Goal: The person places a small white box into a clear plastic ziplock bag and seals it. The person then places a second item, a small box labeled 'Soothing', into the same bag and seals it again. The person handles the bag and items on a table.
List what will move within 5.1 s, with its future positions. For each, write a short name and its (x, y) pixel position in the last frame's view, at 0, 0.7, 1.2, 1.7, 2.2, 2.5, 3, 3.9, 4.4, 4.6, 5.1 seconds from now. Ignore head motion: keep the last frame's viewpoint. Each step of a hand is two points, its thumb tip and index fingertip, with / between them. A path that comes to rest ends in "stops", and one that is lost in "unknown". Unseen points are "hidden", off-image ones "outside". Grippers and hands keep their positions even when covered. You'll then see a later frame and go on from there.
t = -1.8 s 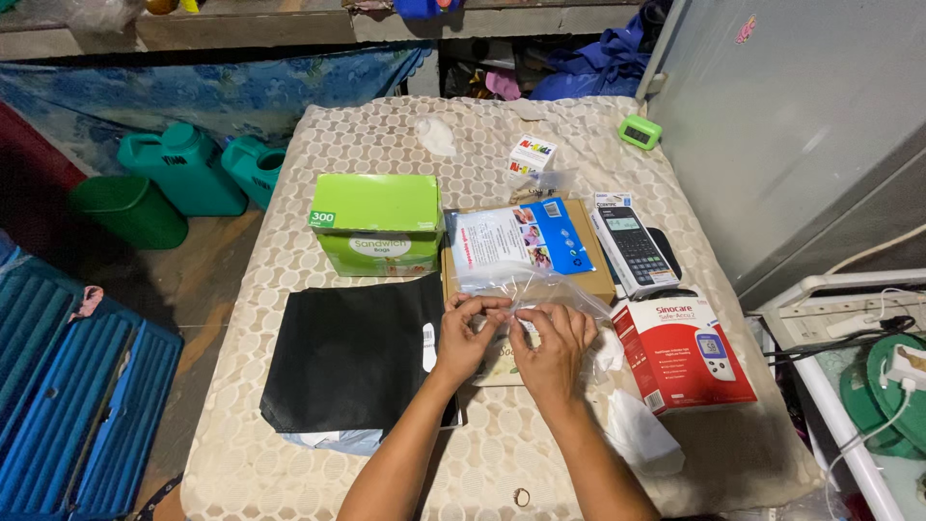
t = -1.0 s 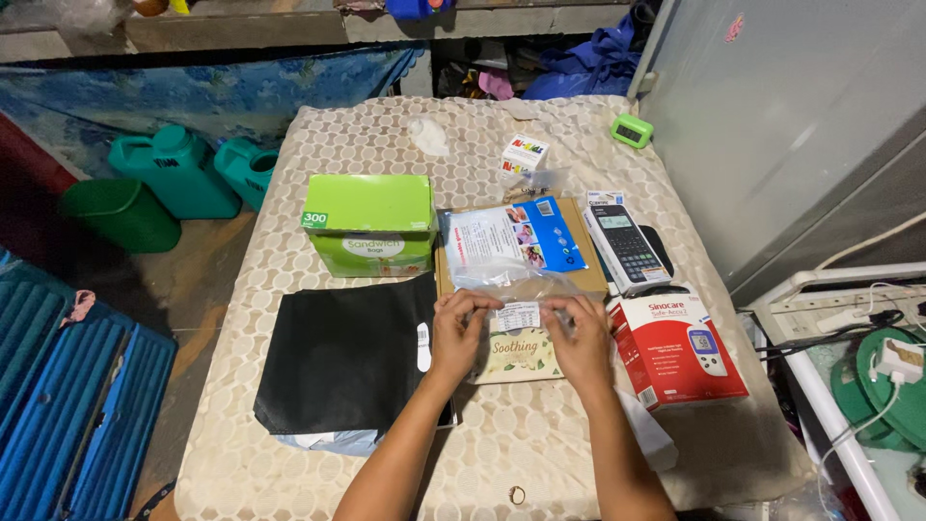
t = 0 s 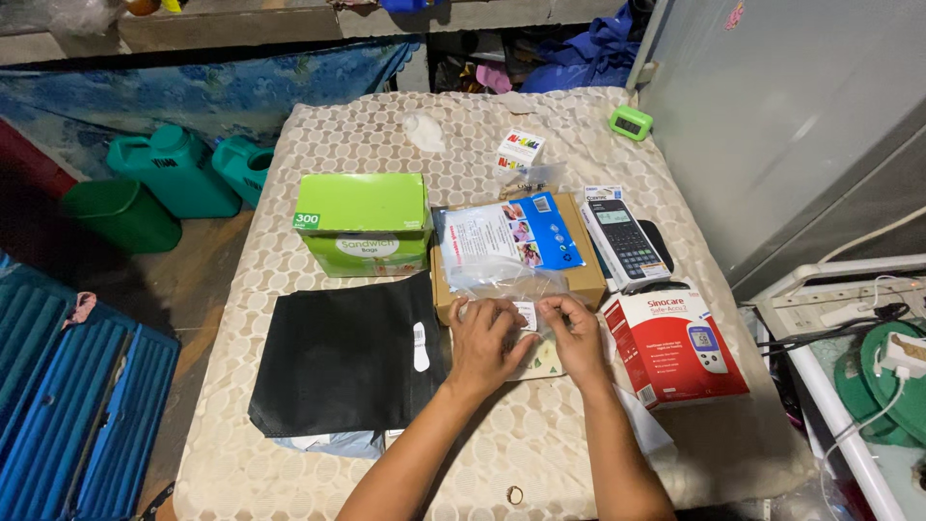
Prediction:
small cream 'Soothing' box: (535, 356) (536, 355) (513, 352) (494, 354) (490, 353) (490, 356) (493, 355) (493, 355) (494, 354) (495, 354) (501, 353)
left hand: (534, 338)/(520, 323) (526, 334)/(520, 327) (496, 335)/(479, 293) (479, 316)/(480, 319) (481, 314)/(487, 316) (490, 330)/(488, 316) (486, 325)/(490, 313) (487, 327)/(492, 309) (486, 328)/(490, 308) (486, 329)/(491, 309) (498, 321)/(493, 310)
right hand: (543, 308)/(540, 308) (546, 310)/(543, 304) (545, 309)/(546, 299) (500, 336)/(509, 323) (497, 334)/(503, 329) (498, 333)/(503, 330) (502, 331)/(506, 328) (502, 328)/(507, 323) (506, 325)/(509, 321) (508, 325)/(511, 321) (515, 327)/(524, 314)

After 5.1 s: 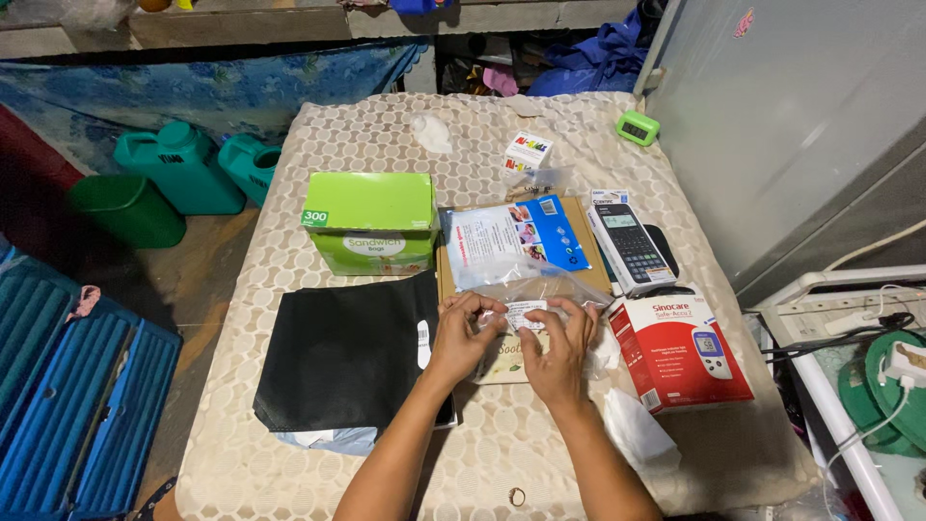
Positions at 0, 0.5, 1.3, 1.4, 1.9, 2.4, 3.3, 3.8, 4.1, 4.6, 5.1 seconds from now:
small cream 'Soothing' box: (508, 355) (506, 354) (519, 353) (520, 353) (522, 354) (540, 358) (539, 361) stops
left hand: (505, 323)/(501, 311) (499, 321)/(498, 310) (508, 324)/(495, 310) (509, 329)/(493, 310) (501, 315)/(494, 312) (541, 341)/(535, 319) (532, 344)/(526, 337) (535, 342)/(525, 332) (532, 341)/(523, 334) stops
right hand: (522, 329)/(531, 317) (512, 329)/(520, 325) (546, 320)/(547, 311) (547, 319)/(550, 311) (555, 323)/(560, 309) (553, 322)/(558, 306) (542, 331)/(551, 312) (542, 330)/(547, 316) (541, 330)/(546, 323) (535, 338)/(541, 313) (538, 336)/(539, 316)

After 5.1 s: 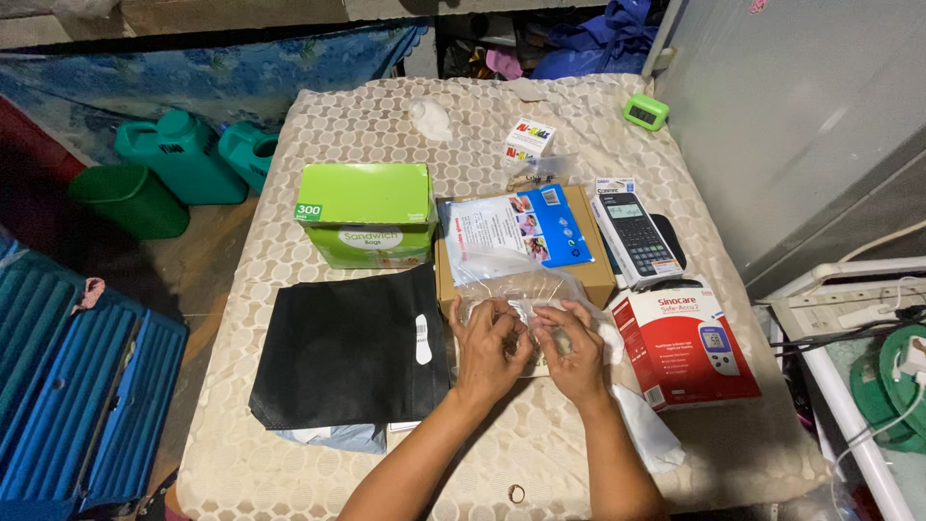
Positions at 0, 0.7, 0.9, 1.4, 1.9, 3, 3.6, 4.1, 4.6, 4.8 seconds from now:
small cream 'Soothing' box: (534, 359) (530, 349) (522, 347) (517, 346) (521, 348) (526, 349) (516, 348) (526, 349) (528, 331) (525, 330)
left hand: (527, 335)/(519, 330) (515, 317)/(497, 298) (502, 305)/(492, 291) (495, 301)/(489, 299) (507, 311)/(502, 307) (508, 319)/(505, 293) (496, 301)/(501, 298) (472, 292)/(459, 282) (467, 293)/(469, 272) (467, 296)/(470, 266)
right hand: (539, 331)/(541, 310) (551, 327)/(551, 313) (546, 327)/(554, 312) (541, 324)/(549, 303) (546, 319)/(551, 303) (551, 316)/(559, 301) (532, 323)/(527, 300) (602, 298)/(624, 284) (636, 272)/(624, 276) (628, 266)/(618, 273)

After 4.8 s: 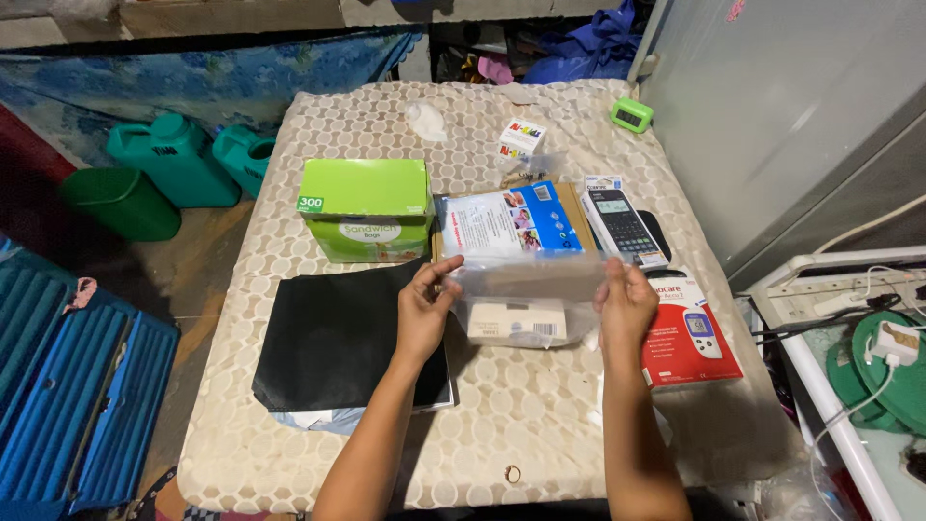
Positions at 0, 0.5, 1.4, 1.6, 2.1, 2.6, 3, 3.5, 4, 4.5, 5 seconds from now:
clear plastic ziplock bag: (524, 298) (511, 306) (512, 328) (513, 331) (507, 329) (518, 327) (518, 328) (527, 327) (529, 311) stops
left hand: (458, 291)/(460, 262) (473, 304)/(473, 285) (463, 304)/(456, 273) (505, 323)/(509, 298) (522, 348)/(509, 293) (513, 351)/(500, 305) (502, 366)/(490, 295) (477, 322)/(467, 308) (478, 281)/(477, 277) (483, 283)/(484, 270) (515, 282)/(509, 280)
right hand: (612, 260)/(602, 267) (517, 315)/(533, 266) (531, 301)/(536, 291) (530, 303)/(531, 293) (522, 315)/(516, 286) (519, 356)/(519, 299) (534, 363)/(564, 276) (593, 321)/(610, 281) (618, 286)/(632, 271) (618, 285)/(629, 268) (614, 286)/(616, 269)

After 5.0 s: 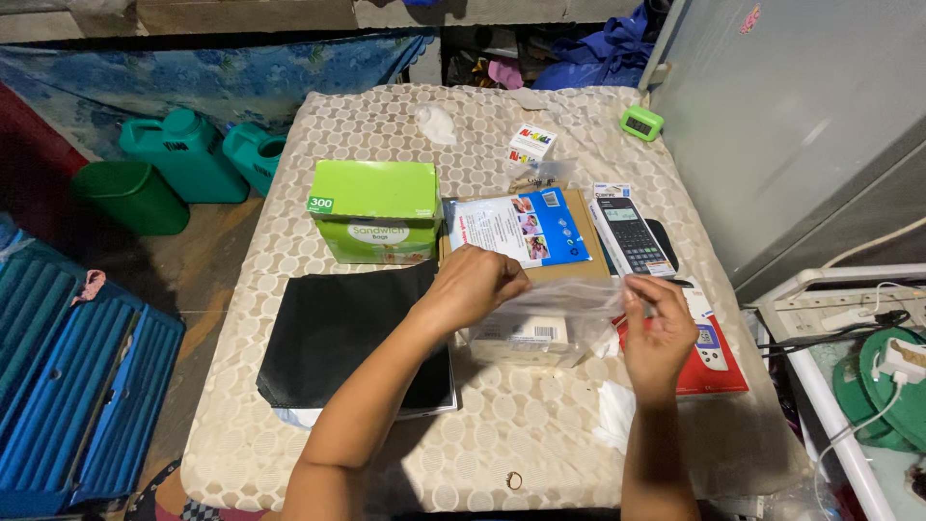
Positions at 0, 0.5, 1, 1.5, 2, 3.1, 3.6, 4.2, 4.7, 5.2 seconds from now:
clear plastic ziplock bag: (541, 317) (524, 328) (521, 333) (522, 331) (526, 336) (529, 335) (528, 313) (532, 309) (542, 310) (538, 336)
small cream 'Soothing' box: (519, 337) (515, 340) (514, 341) (515, 341) (521, 343) (526, 342) (534, 324) stops
left hand: (526, 286)/(519, 284) (524, 301)/(522, 297) (526, 319)/(519, 311) (530, 305)/(516, 305) (538, 298)/(527, 295) (534, 293)/(527, 294) (509, 250)/(511, 244) (484, 278)/(504, 268) (514, 306)/(530, 297) (501, 336)/(508, 323)
right hand: (627, 293)/(629, 276) (544, 319)/(543, 297) (547, 315)/(540, 307) (542, 319)/(543, 324) (548, 319)/(545, 322) (549, 313)/(546, 312) (543, 360)/(540, 355) (548, 390)/(528, 366) (543, 407)/(543, 390) (565, 384)/(562, 357)

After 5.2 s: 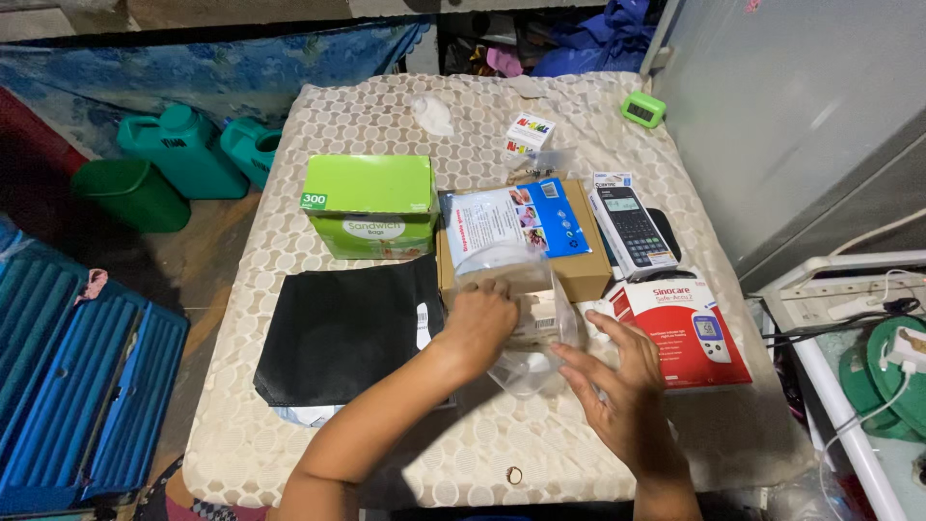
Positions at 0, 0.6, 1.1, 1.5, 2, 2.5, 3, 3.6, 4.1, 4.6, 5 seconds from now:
clear plastic ziplock bag: (532, 327) (524, 362) (534, 333) (542, 316) (534, 305) (522, 306) (525, 290) (521, 295) (520, 296) (530, 299) (531, 299)
small cream 'Soothing' box: (531, 318) (525, 350) (532, 322) (530, 315) (520, 313) (514, 316) stops
left hand: (496, 327)/(503, 314) (491, 392)/(519, 372) (489, 316)/(504, 293) (506, 316)/(499, 316) (452, 304)/(466, 293) (493, 329)/(483, 289) (487, 306)/(487, 293) (438, 251)/(445, 251) (437, 254)/(440, 256) (489, 266)/(469, 226) (542, 263)/(529, 253)
right hand: (559, 375)/(556, 348) (583, 373)/(572, 356) (598, 335)/(589, 326) (626, 305)/(614, 291) (646, 282)/(639, 273) (549, 331)/(574, 277) (554, 303)/(563, 292) (606, 263)/(605, 255) (610, 264)/(610, 260) (595, 267)/(598, 260) (589, 267)/(591, 260)

